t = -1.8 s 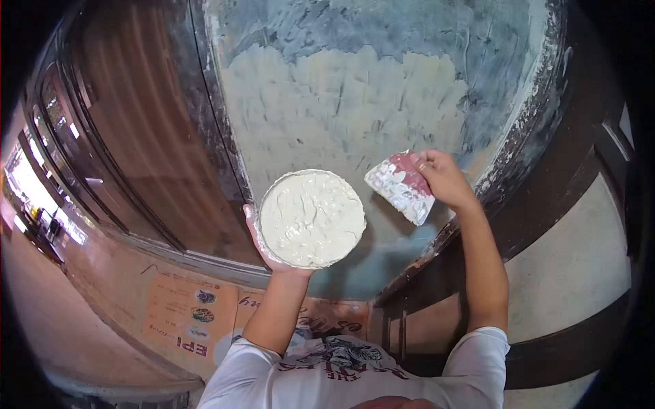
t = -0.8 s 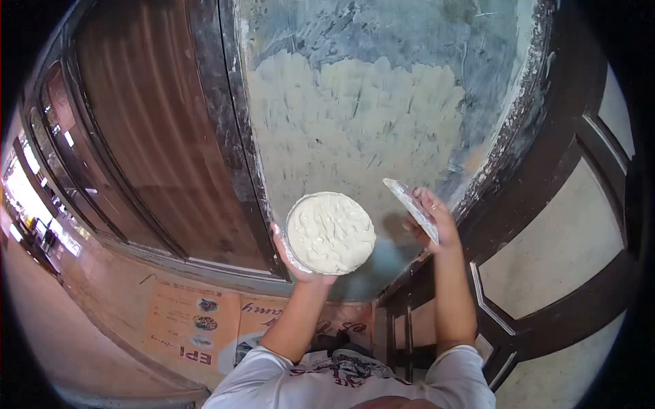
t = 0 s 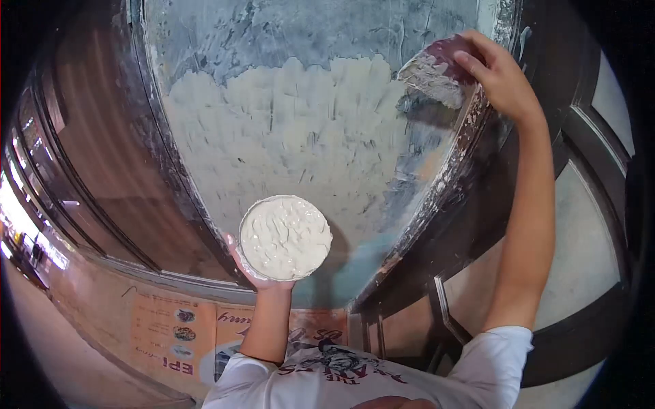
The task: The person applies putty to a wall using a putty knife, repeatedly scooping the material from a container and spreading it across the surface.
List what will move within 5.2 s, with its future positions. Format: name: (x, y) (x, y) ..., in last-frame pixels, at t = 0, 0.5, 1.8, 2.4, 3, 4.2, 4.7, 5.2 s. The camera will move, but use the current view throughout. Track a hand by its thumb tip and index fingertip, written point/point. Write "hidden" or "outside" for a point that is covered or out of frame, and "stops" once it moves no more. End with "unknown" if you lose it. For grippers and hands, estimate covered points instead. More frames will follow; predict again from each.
round container of white putty: (285, 238) (298, 239) hidden hidden (294, 241) (310, 231) (310, 230) (299, 231)
red putty scraper: (438, 72) (430, 81) (427, 100) (442, 76) (412, 119) (397, 180) (453, 76) (434, 67)
left hand: (227, 239)/(261, 206) (240, 243)/(272, 209) unknown
right hand: (458, 54)/(454, 41) (441, 62)/(437, 48) (438, 84)/(434, 73) (456, 64)/(454, 51) (424, 96)/(418, 92) (395, 155)/(409, 154) (469, 59)/(473, 59) (450, 53)/(451, 42)

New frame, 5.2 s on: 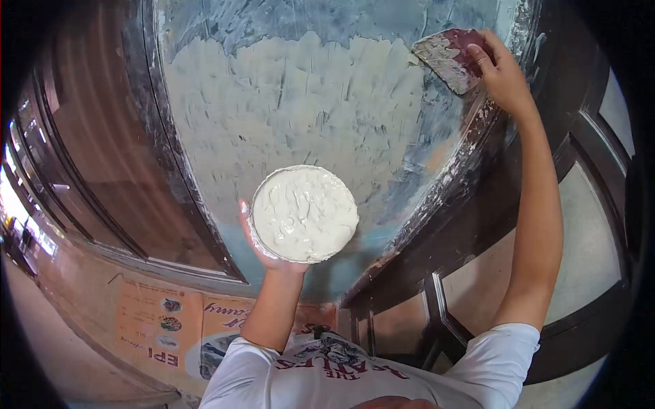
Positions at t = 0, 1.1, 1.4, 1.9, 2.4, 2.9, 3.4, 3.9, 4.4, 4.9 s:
round container of white putty: (304, 215) (304, 220) (304, 220) (300, 220) (298, 220) (298, 222) stops
red putty scraper: (452, 58) (455, 50) (456, 44) (457, 42) (454, 64) (448, 67) (462, 58) (456, 63) (446, 75) (446, 61)
right hand: (470, 46)/(471, 36) (474, 39)/(473, 28) (473, 36)/(473, 26) (478, 30)/(479, 24) (476, 48)/(472, 39) (468, 50)/(470, 42) (477, 48)/(480, 44) (479, 49)/(478, 41) (464, 60)/(465, 51) (466, 46)/(468, 40)

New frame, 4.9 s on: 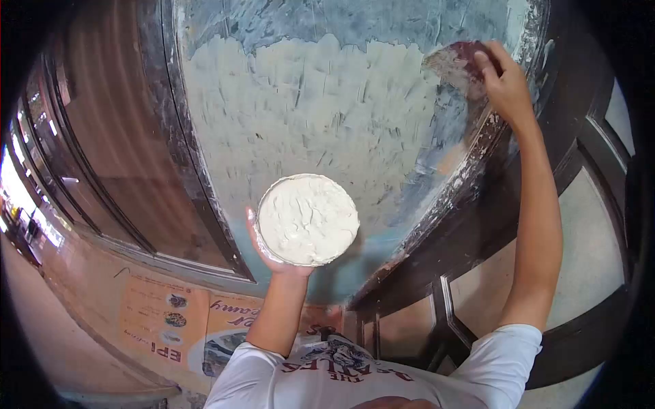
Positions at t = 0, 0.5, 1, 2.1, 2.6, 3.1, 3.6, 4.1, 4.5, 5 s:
round container of white putty: (308, 221) (305, 220) hidden (298, 224) (292, 228) (291, 229) (293, 242) (302, 256) (310, 260) (315, 279)
red putty scraper: (458, 66) (465, 52) (474, 49) (458, 87) (466, 70) (491, 56) (366, 237) (360, 250) (379, 251) (387, 246)
right hand: (478, 52)/(480, 46) (483, 43)/(484, 38) (497, 39)/(497, 37) (476, 72)/(477, 64) (482, 59)/(484, 52) (505, 52)/(503, 47) (375, 222)/(371, 212) (373, 233)/(369, 231) (392, 238)/(387, 234) (410, 237)/(397, 239)

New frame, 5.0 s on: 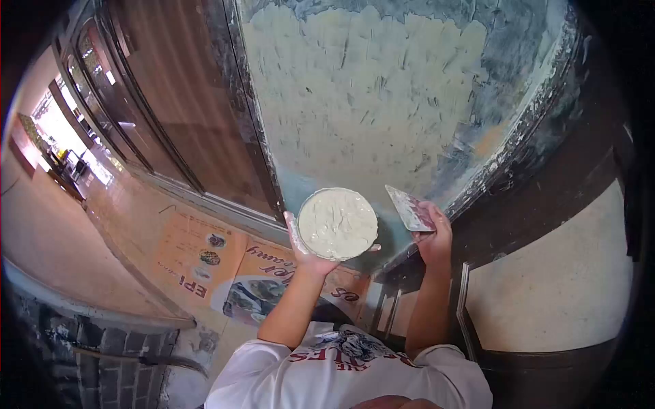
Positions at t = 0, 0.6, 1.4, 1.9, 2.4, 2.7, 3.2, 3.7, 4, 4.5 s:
round container of white putty: (337, 224) (296, 171) (262, 135) (255, 143) (229, 152) (210, 158) (203, 159) (207, 160) stops
red putty scraper: (411, 211) (358, 190) (339, 141) (361, 135) (291, 17) outside outside outside outside (260, 1)
left hand: (286, 212)/(333, 193) (240, 174)/(281, 142) (216, 146)/(249, 113) (207, 152)/(241, 117) (190, 166)/(210, 129) (172, 172)/(196, 138) (170, 173)/(192, 141) unknown
right hand: (435, 207)/(423, 205) (395, 167)/(375, 178) (372, 122)/(343, 131) (367, 136)/(351, 130) (300, 1)/(305, 0) outside outside outside outside outside

